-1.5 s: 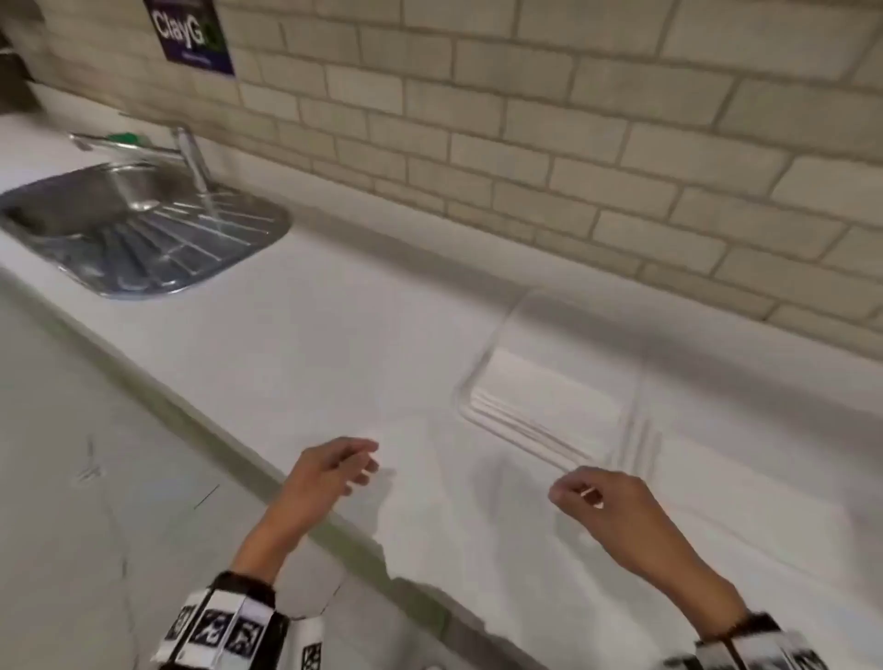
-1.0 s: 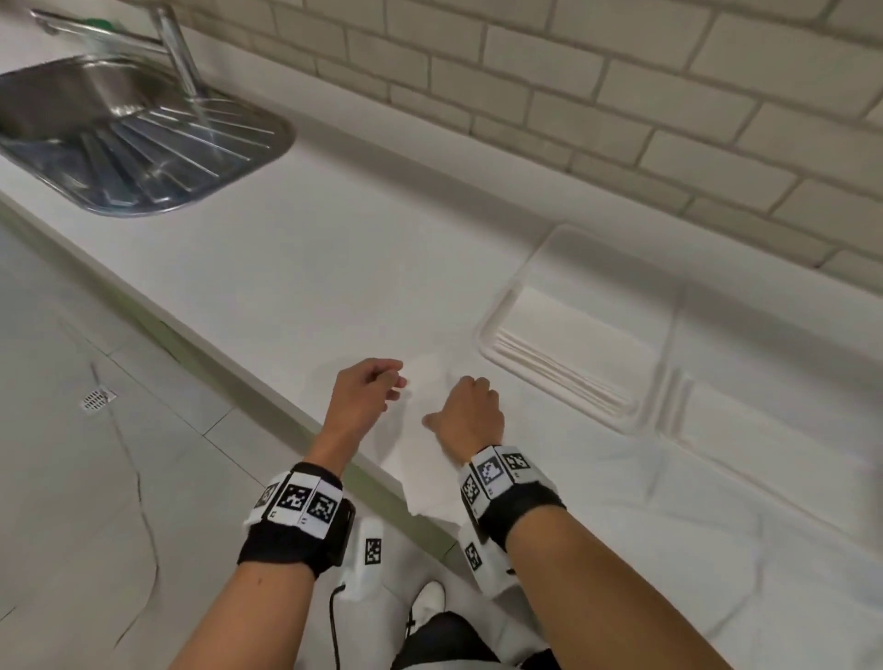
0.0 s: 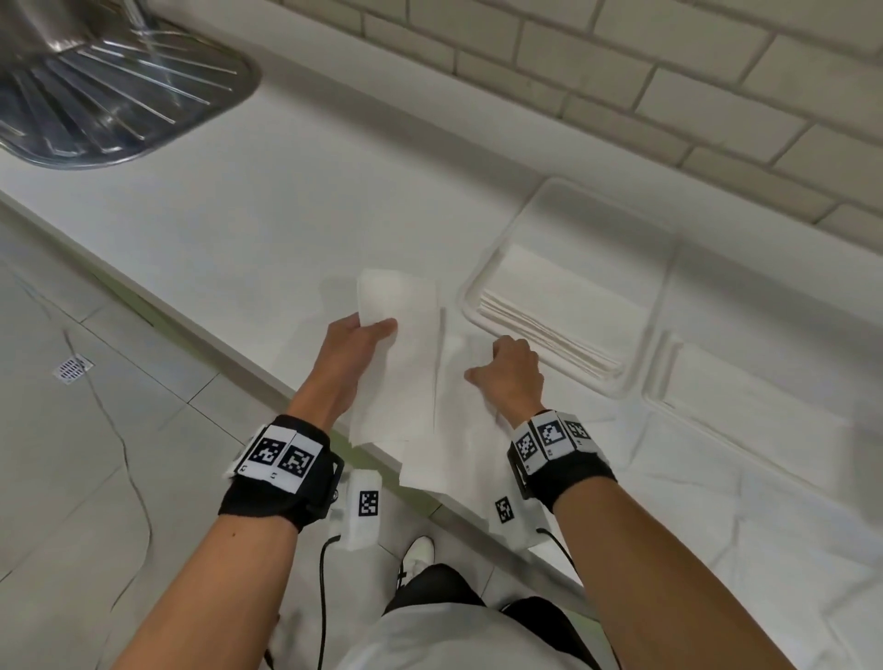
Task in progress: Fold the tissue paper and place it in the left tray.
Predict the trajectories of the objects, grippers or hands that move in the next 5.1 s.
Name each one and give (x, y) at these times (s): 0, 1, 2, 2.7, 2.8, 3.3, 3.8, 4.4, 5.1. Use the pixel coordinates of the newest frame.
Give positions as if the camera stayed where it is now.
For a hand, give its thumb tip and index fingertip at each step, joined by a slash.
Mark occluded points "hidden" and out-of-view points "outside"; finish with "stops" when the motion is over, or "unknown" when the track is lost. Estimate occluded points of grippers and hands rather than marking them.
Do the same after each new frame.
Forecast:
white folded tissue bundle: (397, 356) (427, 310) (410, 321) (460, 314) (461, 317) (458, 286) (467, 304) (471, 307) (490, 307)
left hand: (395, 321)/(399, 316) (368, 260)/(382, 251) (403, 287)/(406, 282) (439, 280)/(454, 281) (425, 250)/(464, 263) (448, 296)/(448, 279) (457, 320)/(451, 286) (463, 317)/(448, 286) (424, 302)/(424, 280)
right hand: (468, 372)/(486, 362) (486, 307)/(482, 286) (465, 377)/(498, 351) (463, 289)/(500, 237) (467, 288)/(505, 244) (472, 305)/(469, 292) (464, 317)/(469, 298) (477, 316)/(477, 298) (549, 297)/(545, 281)

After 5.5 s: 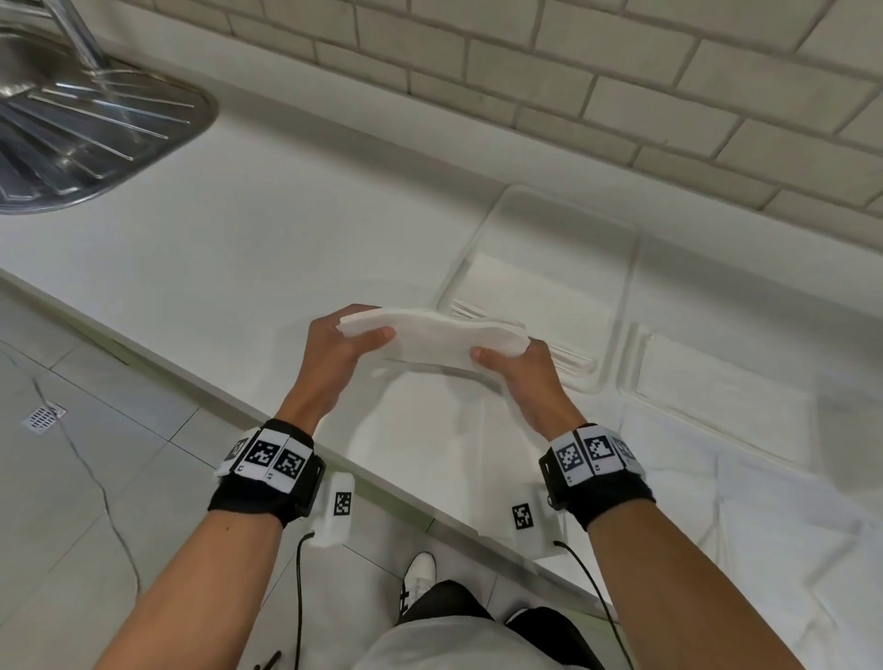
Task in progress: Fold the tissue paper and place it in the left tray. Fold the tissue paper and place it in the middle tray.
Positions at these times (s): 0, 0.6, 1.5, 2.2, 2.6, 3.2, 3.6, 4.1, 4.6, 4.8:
white folded tissue bundle: (432, 338) (422, 355) (421, 358) (758, 369) (727, 389) (728, 397) stops
white folded tissue bundle: hidden hidden hidden hidden hidden hidden (508, 446) (506, 406) (442, 348) (440, 352)
left hand: (391, 334)/(387, 316) (377, 363)/(374, 337) (369, 361)/(369, 341) (681, 344)/(694, 335) (667, 365)/(667, 352) (613, 308)/(612, 293) (487, 330)/(493, 328) (523, 363)/(505, 350) (431, 305)/(432, 296) (428, 305)/(437, 301)
right hand: (472, 351)/(475, 335) (466, 372)/(470, 351) (476, 372)/(472, 366) (818, 392)/(838, 380) (788, 410)/(805, 398) (676, 379)/(680, 370) (537, 405)/(572, 384) (523, 370)/(540, 336) (505, 457)/(492, 415) (500, 439)/(499, 420)

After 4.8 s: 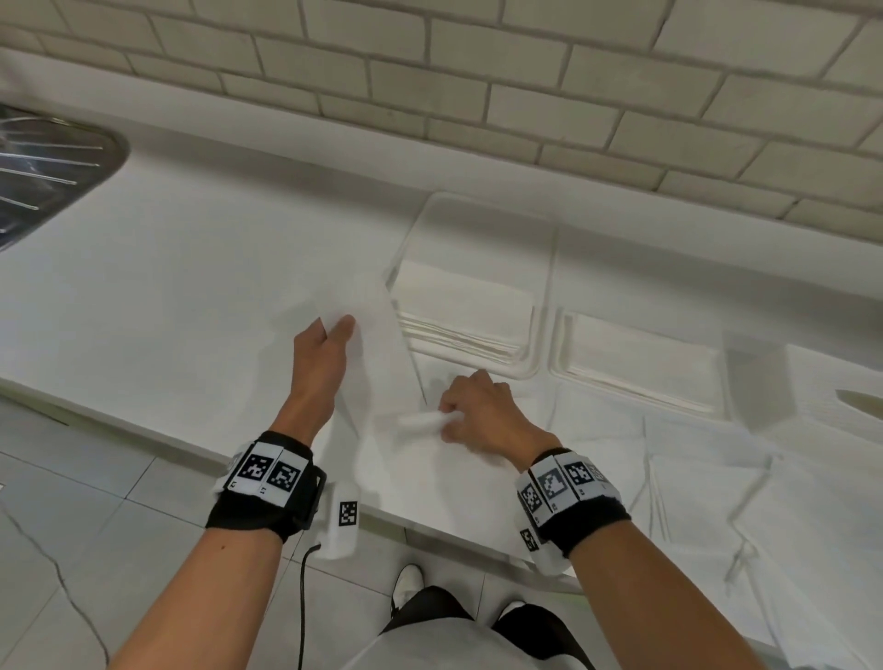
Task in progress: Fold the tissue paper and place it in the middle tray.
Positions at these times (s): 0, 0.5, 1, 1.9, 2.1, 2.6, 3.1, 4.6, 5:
white folded tissue bundle: (370, 359) (461, 366) (484, 335) (503, 339) (546, 373) (525, 360) (506, 340) (568, 357) (571, 357)
left hand: (351, 316)/(359, 311) (426, 290)/(467, 304) (476, 298)/(484, 302) (488, 311)/(499, 304) (516, 320)/(530, 315) (517, 321)/(518, 319) (486, 307)/(491, 299) (571, 377)/(547, 339) (579, 376)/(551, 334)
right hand: (442, 434)/(440, 417) (468, 335)/(477, 330) (553, 466)/(539, 422) (552, 406)/(545, 401) (582, 335)/(596, 340) (603, 394)/(603, 384) (586, 430)/(591, 405) (555, 379)/(559, 355) (558, 378)/(563, 351)

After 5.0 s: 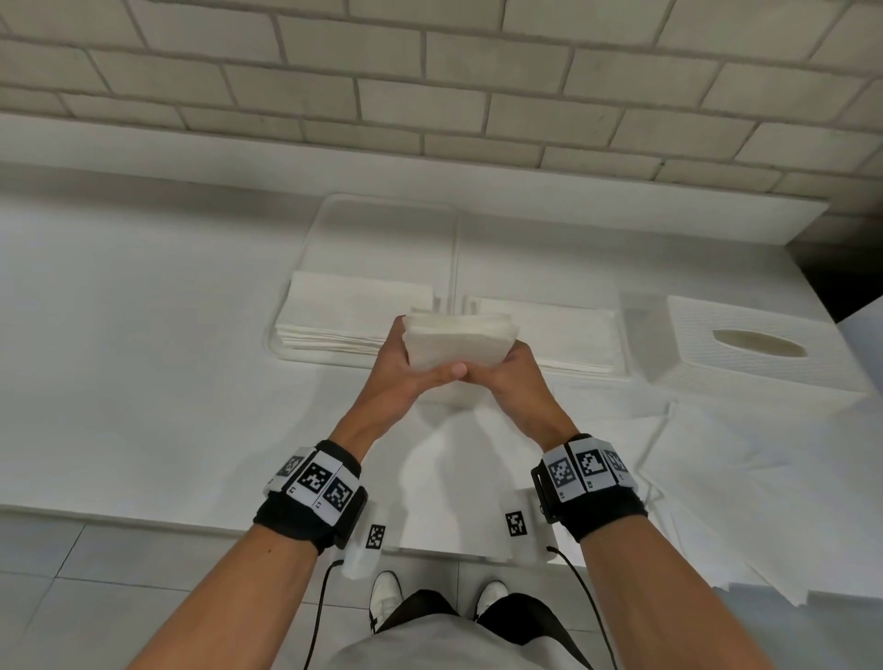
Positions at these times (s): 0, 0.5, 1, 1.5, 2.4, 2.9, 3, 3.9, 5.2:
white folded tissue bundle: (458, 345) (452, 338) (461, 360) (441, 378) (512, 334) (605, 290) (607, 290) (702, 316) (702, 316)
white folded tissue bundle: hidden hidden hidden hidden hidden hidden hidden (593, 459) (568, 328)
left hand: (464, 363)/(440, 325) (443, 339)/(443, 318) (412, 364)/(409, 340) (402, 383)/(400, 361) (425, 347)/(425, 350) (486, 324)/(490, 317) (487, 321)/(496, 316) (527, 333)/(528, 320) (567, 302)/(570, 301)
right hand: (450, 368)/(454, 340) (469, 346)/(473, 319) (519, 352)/(514, 340) (494, 392)/(491, 375) (546, 365)/(544, 362) (601, 326)/(613, 317) (599, 328)/(610, 320) (600, 436)/(595, 399) (655, 337)/(651, 340)

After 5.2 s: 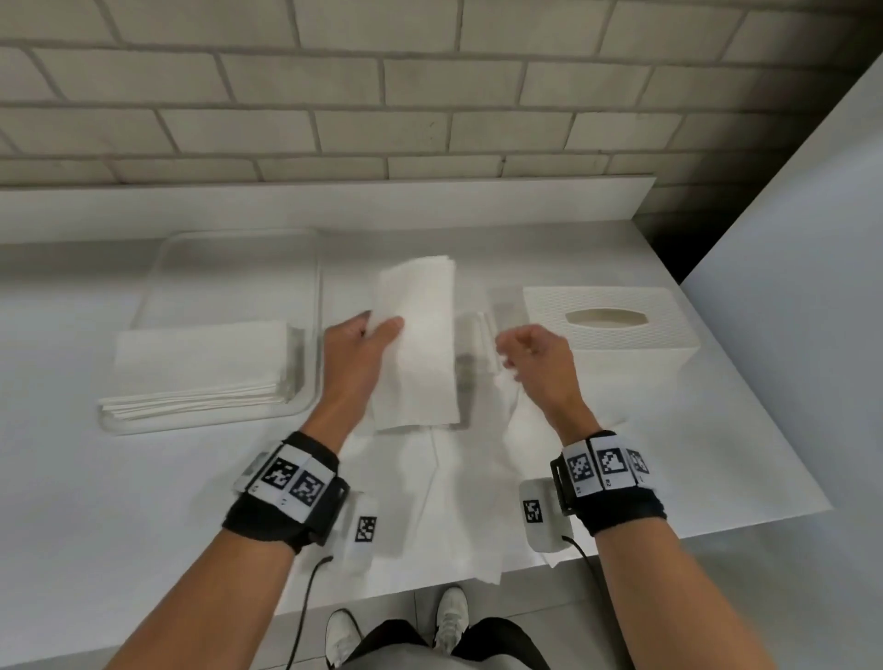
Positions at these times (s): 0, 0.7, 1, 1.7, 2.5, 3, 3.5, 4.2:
white folded tissue bundle: (417, 343) (376, 372) (390, 377) (390, 381) (412, 389) (398, 369) (393, 390) (377, 432)
left hand: (402, 320)/(403, 320) (358, 347)/(367, 351) (378, 343)/(386, 348) (375, 354)/(370, 347) (395, 367)/(404, 355) (379, 377)/(378, 352) (387, 395)/(375, 364) (376, 408)/(377, 404)
right hand: (500, 336)/(498, 339) (478, 385)/(482, 381) (474, 357)/(481, 355) (475, 434)/(485, 408) (423, 320)/(443, 287) (403, 381)/(408, 353) (396, 402)/(402, 383) (408, 391)/(405, 387)

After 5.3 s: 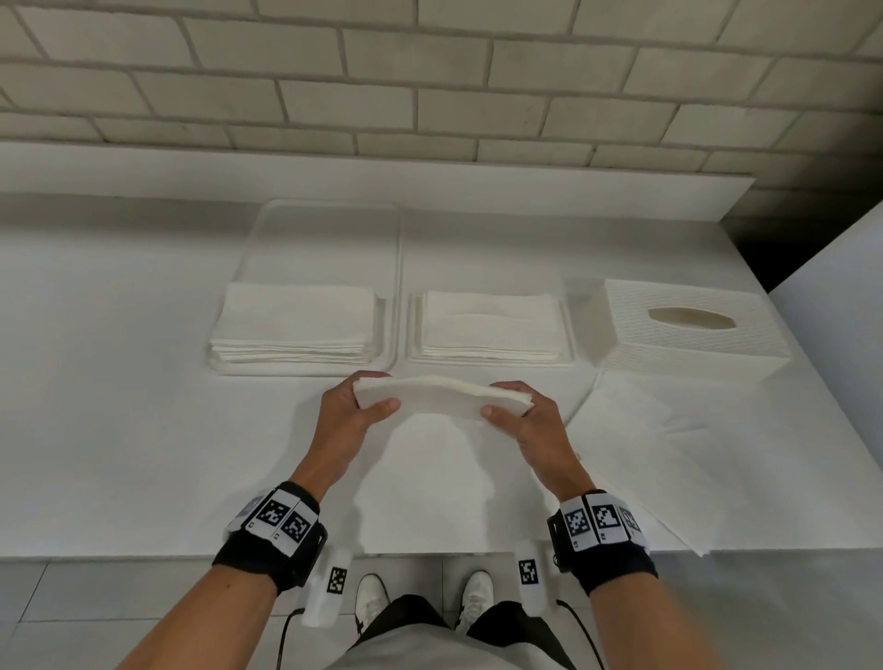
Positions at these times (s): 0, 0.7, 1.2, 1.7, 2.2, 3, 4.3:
white folded tissue bundle: (443, 394) (476, 351) (499, 304) (496, 315) (515, 325) stops
white tissue sheet: (637, 449) (637, 449) (637, 449) (637, 449) (637, 449) (652, 422) (634, 324)
white tissue sheet: hidden hidden hidden hidden hidden (608, 483) (689, 416)
left hand: (398, 404)/(391, 381) (419, 348)/(414, 331) (449, 300)/(421, 284) (450, 320)/(420, 296) (586, 324)/(582, 303) (591, 337)/(580, 351) (616, 303)/(629, 307)
right hand: (484, 409)/(488, 392) (525, 351)/(524, 339) (537, 306)/(555, 295) (537, 324)/(549, 314) (638, 405)/(646, 394) (653, 396)/(667, 403) (722, 394)/(728, 375)

